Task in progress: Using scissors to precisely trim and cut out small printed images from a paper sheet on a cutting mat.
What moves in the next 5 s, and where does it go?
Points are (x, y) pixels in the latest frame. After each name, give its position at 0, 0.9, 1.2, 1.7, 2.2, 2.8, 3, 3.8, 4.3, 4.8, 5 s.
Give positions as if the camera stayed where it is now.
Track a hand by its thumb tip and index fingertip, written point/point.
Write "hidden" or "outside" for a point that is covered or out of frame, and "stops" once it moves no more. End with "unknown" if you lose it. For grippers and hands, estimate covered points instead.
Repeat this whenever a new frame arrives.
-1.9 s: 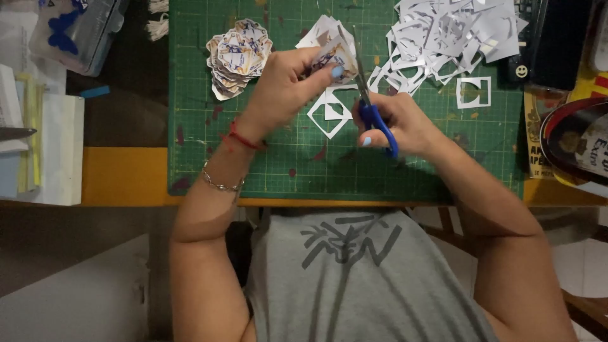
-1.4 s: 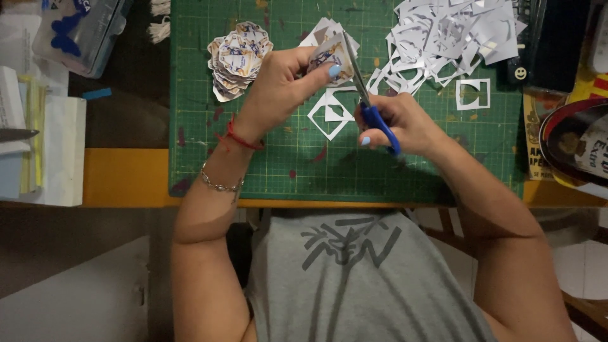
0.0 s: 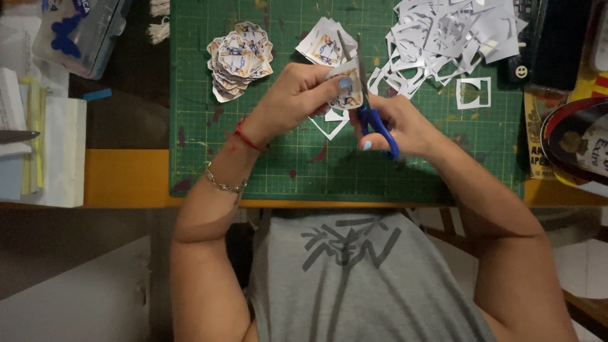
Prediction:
small printed sticker: (344, 85) (333, 80) (325, 72) (336, 62) (337, 73) (330, 66) (328, 62) (340, 74) (340, 74) (340, 83) (339, 83)
left hand: (348, 85)/(326, 108) (337, 76)/(335, 92) (327, 60)/(328, 69) (334, 63)/(339, 71) (340, 70)/(319, 92) (331, 62)/(326, 79) (329, 58)/(316, 80) (342, 71)/(316, 93) (341, 69)/(313, 91) (343, 80)/(314, 99) (344, 80)/(314, 99)

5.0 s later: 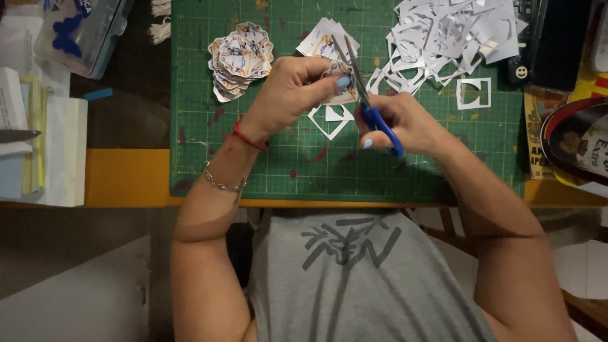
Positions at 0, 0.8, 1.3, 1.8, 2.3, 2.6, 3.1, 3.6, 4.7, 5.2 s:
blue-handled scissors: (365, 102) (368, 100) (378, 98) (417, 85) (396, 76) (390, 79) stops
small printed sticker: (340, 83) (339, 82) (338, 85) (295, 67) (252, 48) stops
printed sticker with square white border: (328, 45) (328, 45) (328, 45) (328, 45) (328, 45) (328, 45) (328, 45) (328, 45) (340, 38) (331, 38)
left hand: (346, 80)/(315, 99) (345, 80)/(313, 96) (342, 81)/(308, 95) (239, 11)/(234, 14) (333, 47)/(320, 8) (326, 58)/(336, 22) (326, 61)/(337, 27) (327, 62)/(333, 33) (329, 65)/(328, 34) (327, 51)/(325, 38)
right hand: (363, 144)/(365, 134) (367, 142)/(371, 136) (380, 140)/(387, 133) (412, 126)/(412, 119) (389, 117)/(392, 111) (385, 122)/(386, 115) stops

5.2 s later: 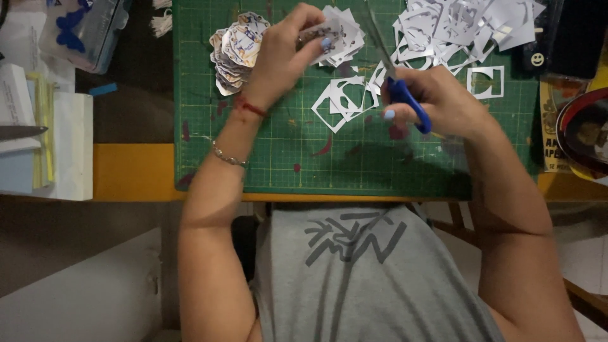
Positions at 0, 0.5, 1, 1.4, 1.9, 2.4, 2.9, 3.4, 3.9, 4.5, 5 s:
blue-handled scissors: (390, 75) (408, 63) (374, 88) (365, 100) (366, 98) (364, 99) (369, 96) (370, 95) (369, 97) stops
printed sticker with square white border: (320, 35) (367, 93) (344, 57) (349, 61) hidden (338, 63) (351, 71) (349, 74) (341, 78) (335, 88) (333, 88)
left hand: (328, 43)/(326, 30) (369, 99)/(365, 92) (346, 66)/(341, 81) (347, 65)/(329, 88) (351, 66)/(332, 92) (347, 69)/(334, 90) (352, 76)/(345, 92) (355, 74)/(346, 95) (350, 78)/(340, 96) (349, 86)/(334, 103) (350, 87)/(329, 105)
right hand: (385, 116)/(387, 111) (386, 81)/(385, 87) (366, 126)/(352, 111) (358, 141)/(347, 123) (359, 140)/(351, 124) (360, 143)/(363, 132) (368, 140)/(362, 128) (362, 138)/(357, 128) (366, 142)/(368, 130) stops

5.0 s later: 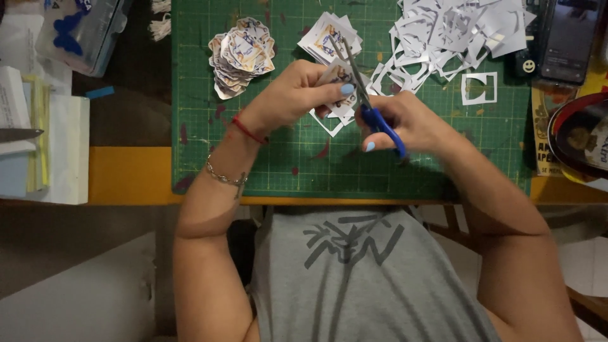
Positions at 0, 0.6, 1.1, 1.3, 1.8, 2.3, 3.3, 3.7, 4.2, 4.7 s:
blue-handled scissors: (366, 104) (369, 93) (368, 95) (368, 95) (370, 93) (371, 93) (378, 83) (373, 85) stops
printed sticker with square white border: (339, 86) (340, 65) (339, 72) (339, 73) (343, 75) (339, 75) (351, 59) (344, 46) (343, 55) (339, 55)
left hand: (348, 90)/(327, 108) (342, 68)/(335, 88) (340, 73)/(328, 93) (343, 74)/(335, 94) (345, 75)/(337, 95) (341, 75)/(334, 94) (352, 80)/(355, 85) (344, 64)/(349, 58) (343, 74)/(350, 75) (340, 68)/(349, 70)
right hand: (364, 148)/(367, 135) (364, 136)/(365, 126) (364, 139)/(364, 127) (363, 139)/(362, 127) (363, 138)/(364, 126) (363, 136)/(369, 128) (364, 123)/(368, 116) (356, 124)/(363, 116) (356, 126)/(363, 116) (360, 131)/(367, 122)

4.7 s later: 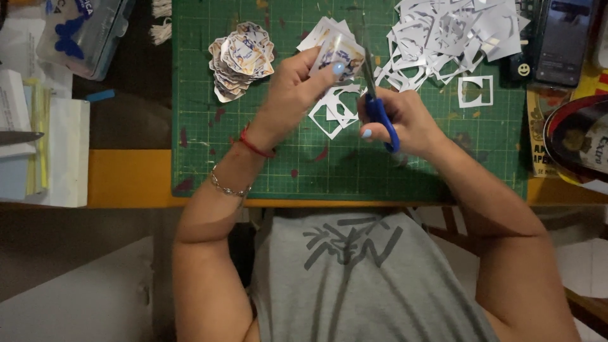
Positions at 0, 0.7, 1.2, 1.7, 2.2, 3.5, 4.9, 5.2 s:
printed sticker with square white border: (337, 58) (330, 49) (328, 48) (342, 68) (340, 67) (342, 72) (347, 76) (349, 80)
left hand: (339, 71)/(348, 73) (330, 58)/(337, 62) (327, 56)/(330, 70) (343, 70)/(332, 94) (341, 68)/(323, 94) (340, 65)/(340, 94) (348, 72)/(347, 87) (350, 76)/(339, 99)
right hand: (359, 133)/(365, 124) (358, 137)/(362, 128) (357, 136)/(363, 129) (361, 142)/(351, 127) (356, 138)/(362, 129) (350, 136)/(355, 123) stops

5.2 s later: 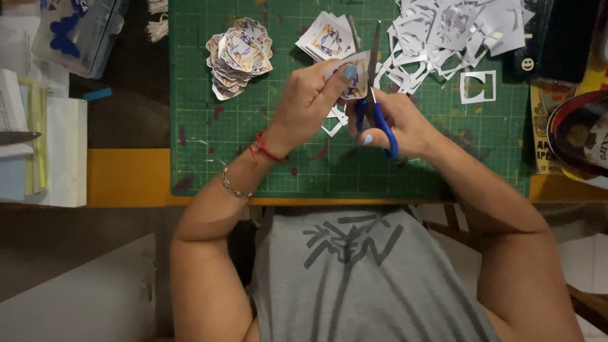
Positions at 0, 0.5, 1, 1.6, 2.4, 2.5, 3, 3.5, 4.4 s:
printed sticker with square white border: (348, 77) (347, 77) (345, 75) (329, 65) (334, 42) (336, 45) (347, 54) (350, 56) (344, 57)
left hand: (348, 74)/(338, 97) (347, 74)/(341, 97) (346, 71)/(343, 95) (335, 59)/(338, 63) (329, 56)/(337, 70) (330, 57)/(335, 77) (338, 64)/(332, 91) stops
right hand: (363, 138)/(352, 121) (362, 140)/(358, 129) (361, 140)/(361, 129) (366, 142)/(366, 130) (351, 135)/(357, 127) (353, 137)/(352, 128) (356, 142)/(345, 122) (355, 142)/(345, 121) (354, 143)/(352, 126)

